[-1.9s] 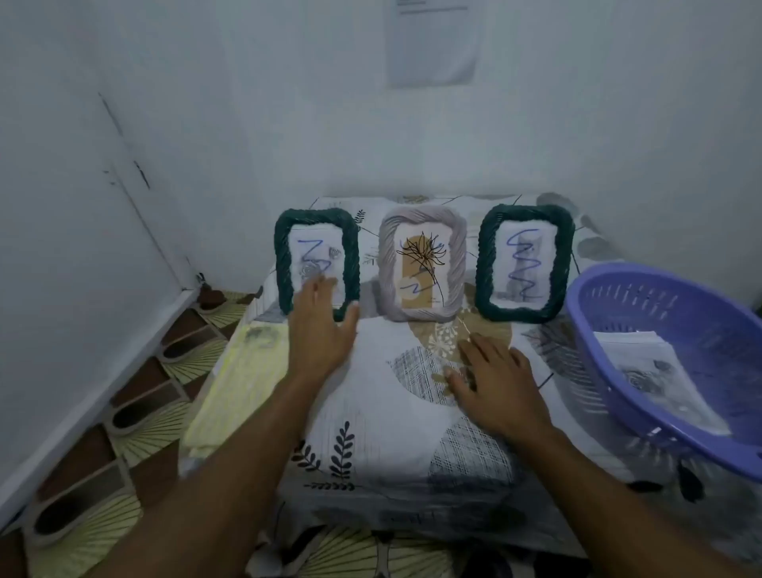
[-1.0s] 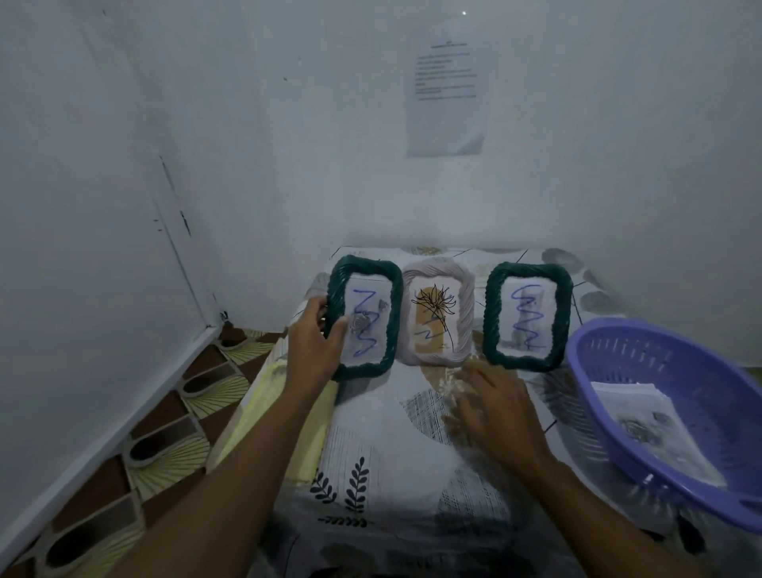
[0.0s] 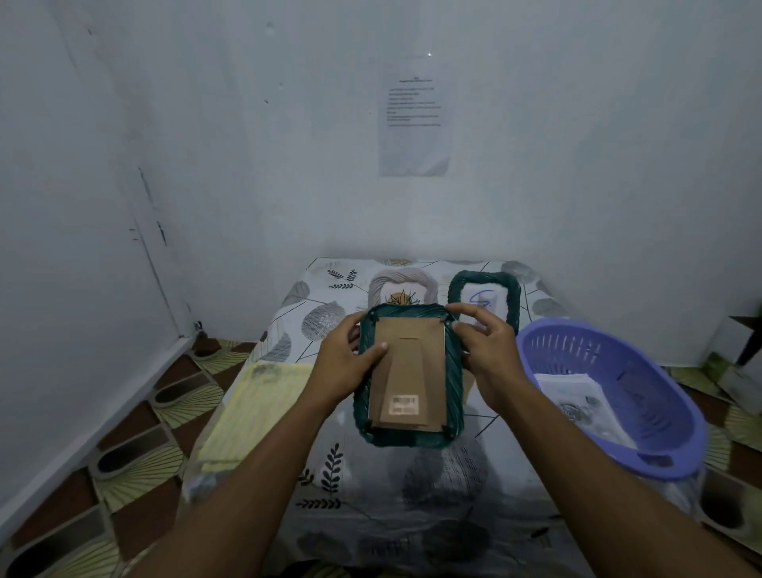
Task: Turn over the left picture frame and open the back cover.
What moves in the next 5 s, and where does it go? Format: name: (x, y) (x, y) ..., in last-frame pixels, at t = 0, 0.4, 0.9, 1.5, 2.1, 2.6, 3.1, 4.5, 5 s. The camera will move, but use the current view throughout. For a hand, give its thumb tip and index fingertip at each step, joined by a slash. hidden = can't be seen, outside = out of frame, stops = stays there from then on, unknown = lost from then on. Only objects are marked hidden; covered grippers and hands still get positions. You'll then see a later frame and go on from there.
green picture frame: (408, 375) (411, 396) (414, 396) (418, 364) (420, 358) (423, 364) (428, 402) (453, 413) (449, 417)
brown cardboard back cover: (408, 374) (409, 395) (412, 396) (417, 362) (418, 357) (421, 363) (426, 398) (444, 407) (414, 398)
left hand: (386, 340)/(370, 310) (378, 333)/(376, 336) (370, 337)/(378, 330) (367, 359)/(372, 341) (393, 393)/(370, 334) (388, 399)/(375, 342) (382, 399)/(391, 371) (423, 388)/(429, 378) (390, 385)/(392, 364)
right hand: (454, 326)/(444, 309) (445, 336)/(451, 331) (455, 343)/(451, 329) (464, 351)/(462, 337) (445, 399)/(462, 340) (456, 399)/(465, 345) (474, 415)/(463, 381) (486, 405)/(477, 393) (474, 404)/(476, 389)

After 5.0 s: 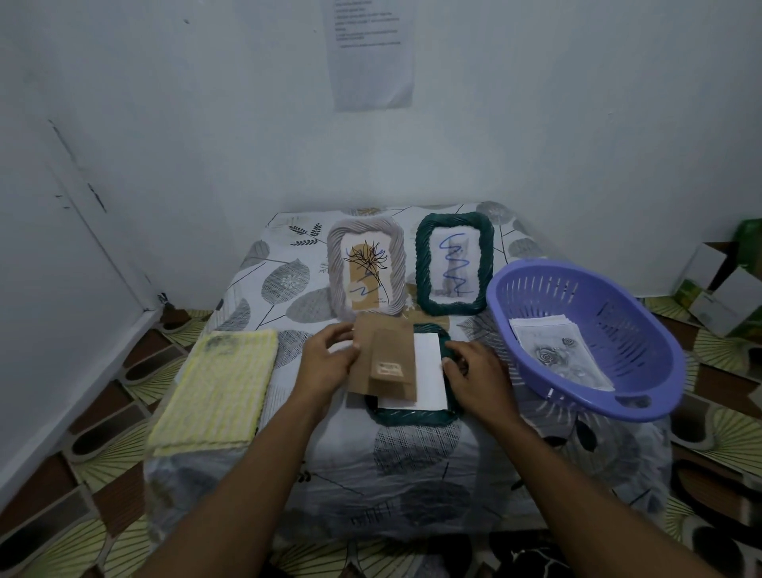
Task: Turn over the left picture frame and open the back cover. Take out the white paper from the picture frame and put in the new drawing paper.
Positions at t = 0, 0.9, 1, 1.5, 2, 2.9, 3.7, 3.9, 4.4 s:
brown cardboard back cover: (383, 356) (327, 368) (322, 367) (314, 375) stops
white paper with faded print: (426, 373) (426, 373) (426, 373) (407, 367) (409, 338) (429, 330) (484, 364) (516, 367) (511, 374)
purple plastic basket: (586, 340) (586, 340) (586, 340) (586, 340) (586, 340) (586, 340) (605, 331) (603, 332) (586, 341)
left hand: (355, 346)/(356, 324) (341, 367)/(336, 354) (358, 362)/(353, 350) (397, 366)/(383, 346) (388, 330)/(392, 326) (413, 325)/(409, 316) (457, 353)/(464, 348) (482, 360)/(493, 353) (482, 314)/(484, 315)
right hand: (447, 358)/(448, 342) (455, 360)/(450, 343) (455, 360)/(450, 343) (455, 360)/(450, 343) (442, 330)/(435, 321) (455, 310)/(451, 309) (533, 314)/(536, 292) (525, 322)/(528, 298) (533, 316)/(532, 322)

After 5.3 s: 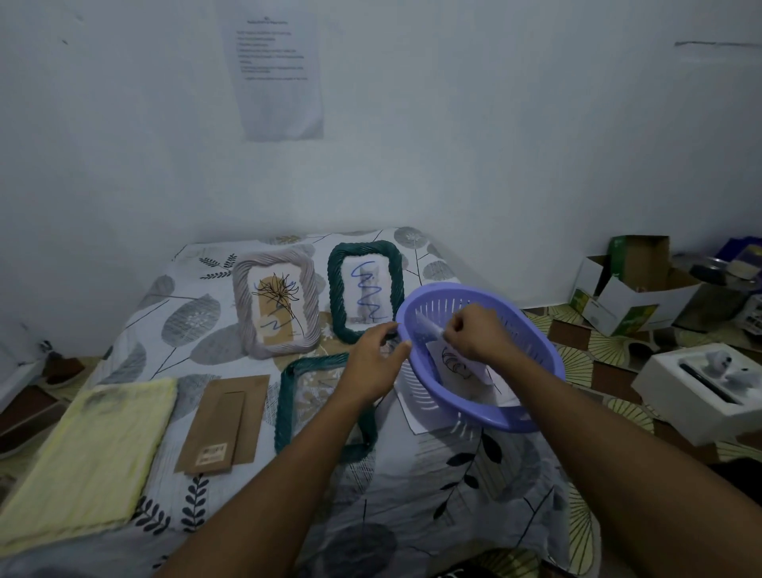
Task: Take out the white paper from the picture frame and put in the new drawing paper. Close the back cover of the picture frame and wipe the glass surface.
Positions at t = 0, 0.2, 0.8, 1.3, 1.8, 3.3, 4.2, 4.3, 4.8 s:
brown cardboard back cover: (224, 423) (224, 423) (224, 423) (224, 423) (224, 423) (333, 390) (332, 405) (332, 405) (325, 409)
rose drawing paper: (452, 346) (395, 312) (321, 411) (324, 405) (323, 406) (328, 442) hidden hidden hidden
left hand: (408, 338)/(399, 321) (366, 324)/(370, 324) (300, 399)/(298, 386) (294, 406)/(298, 387) (296, 407)/(295, 387) (307, 375)/(302, 367) (299, 401)/(296, 381) (298, 401)/(295, 381) (294, 398)/(281, 374)
right hand: (450, 331)/(454, 343) (411, 287)/(410, 296) (344, 399)/(349, 382) (349, 395)/(352, 381) (348, 398)/(352, 381) (355, 371)/(355, 343) (351, 390)/(347, 380) (349, 390)/(346, 379) (344, 385)/(345, 368)

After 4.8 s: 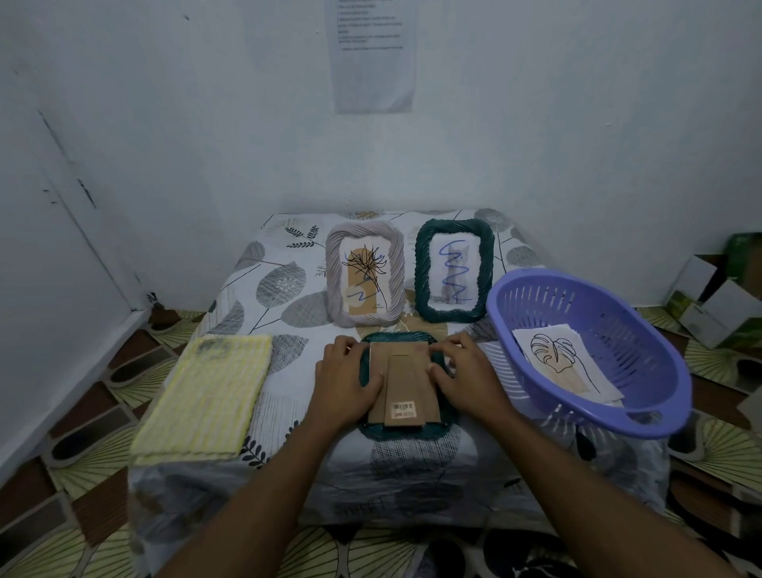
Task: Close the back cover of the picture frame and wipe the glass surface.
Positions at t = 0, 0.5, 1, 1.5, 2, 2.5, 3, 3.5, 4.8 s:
green picture frame: (404, 385) (404, 385) (404, 385) (396, 374) (398, 379) (398, 378) (399, 377) (400, 377) (382, 345)
left hand: (381, 367)/(368, 343) (379, 361)/(370, 340) (378, 361)/(370, 340) (364, 386)/(361, 369) (368, 420)/(360, 404) (369, 419)/(374, 397) (370, 418)/(372, 396) (369, 419)/(365, 397) (388, 331)/(390, 332)
right hand: (430, 362)/(430, 345) (428, 358)/(433, 337) (427, 358)/(428, 337) (433, 376)/(429, 365) (434, 420)/(442, 404) (433, 419)/(441, 404) (432, 420)/(434, 405) (432, 421)/(432, 403) (439, 337)/(431, 325)

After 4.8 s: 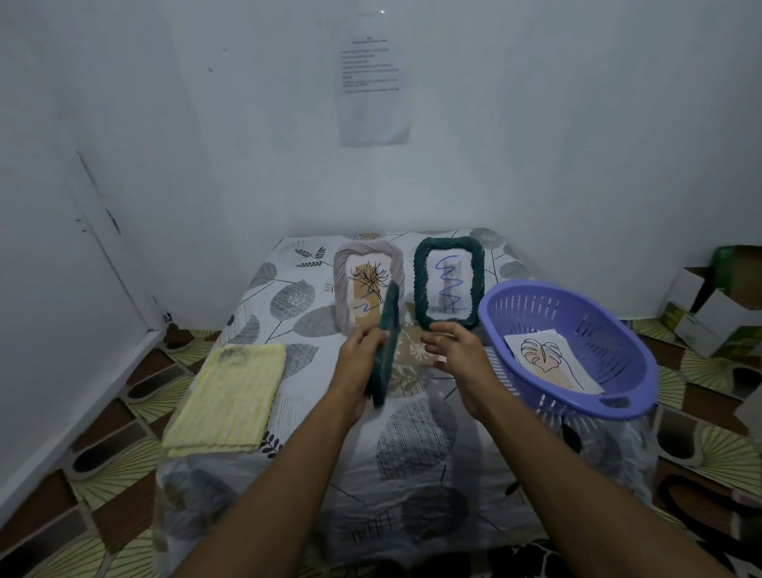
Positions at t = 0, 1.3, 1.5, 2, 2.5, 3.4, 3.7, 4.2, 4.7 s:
green picture frame: (385, 344) (366, 377) (367, 376) (369, 363) (377, 361) (393, 352) (400, 348) (407, 342) (407, 347)
rose drawing paper: hidden (363, 375) (364, 374) (365, 360) (385, 354) (398, 342) (400, 336) (406, 337) (407, 344)
yellow striped cloth: (229, 397) (247, 408) (248, 414) (268, 383) (292, 380) (320, 369) (330, 371) stops
left hand: (390, 333)/(392, 334) (261, 385)/(229, 362) (248, 382)/(237, 382) (284, 317)/(294, 314) (375, 370)/(362, 339) (384, 380)/(386, 345) (398, 399)/(408, 365) (386, 391)/(398, 363) (385, 386)/(395, 362)
right hand: (435, 338)/(428, 329) (384, 350)/(384, 335) (385, 350)/(385, 336) (389, 336)/(391, 322) (406, 331)/(396, 320) (422, 322)/(408, 315) (431, 321)/(417, 315) (441, 317)/(429, 310) (441, 321)/(427, 313)

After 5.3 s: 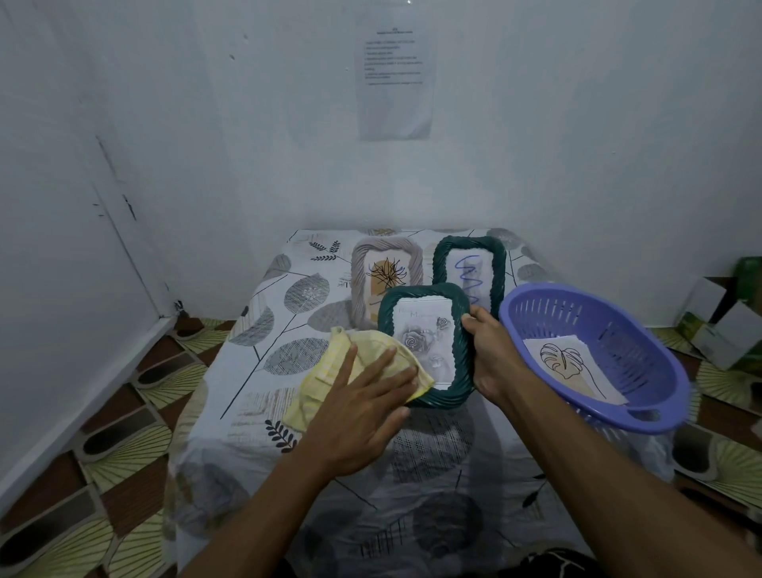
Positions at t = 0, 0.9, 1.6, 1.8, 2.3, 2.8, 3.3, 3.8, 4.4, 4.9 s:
green picture frame: (425, 346) (416, 372) (412, 366) (396, 364) (377, 356) (371, 340) (315, 303) (306, 287) stops
rose drawing paper: (425, 341) (427, 377) (412, 363) (396, 361) (375, 352) (371, 340) (315, 305) (306, 288) stops
yellow striped cloth: (351, 373) (351, 369) (303, 395) (279, 397) (257, 404) (272, 401) stops
left hand: (408, 401)/(418, 376) (421, 379)/(422, 344) (325, 396)/(322, 367) (301, 398)/(298, 370) (294, 348)/(305, 350) (334, 315)/(351, 310) (281, 287)/(295, 293) (276, 272)/(284, 281) (280, 270)/(290, 278) (308, 308)/(296, 292)
right hand: (461, 317)/(446, 312) (446, 339)/(430, 332) (449, 335)/(435, 326) (433, 333)/(420, 323) (414, 326)/(398, 318) (411, 313)/(396, 303) (397, 368)/(399, 348) stops

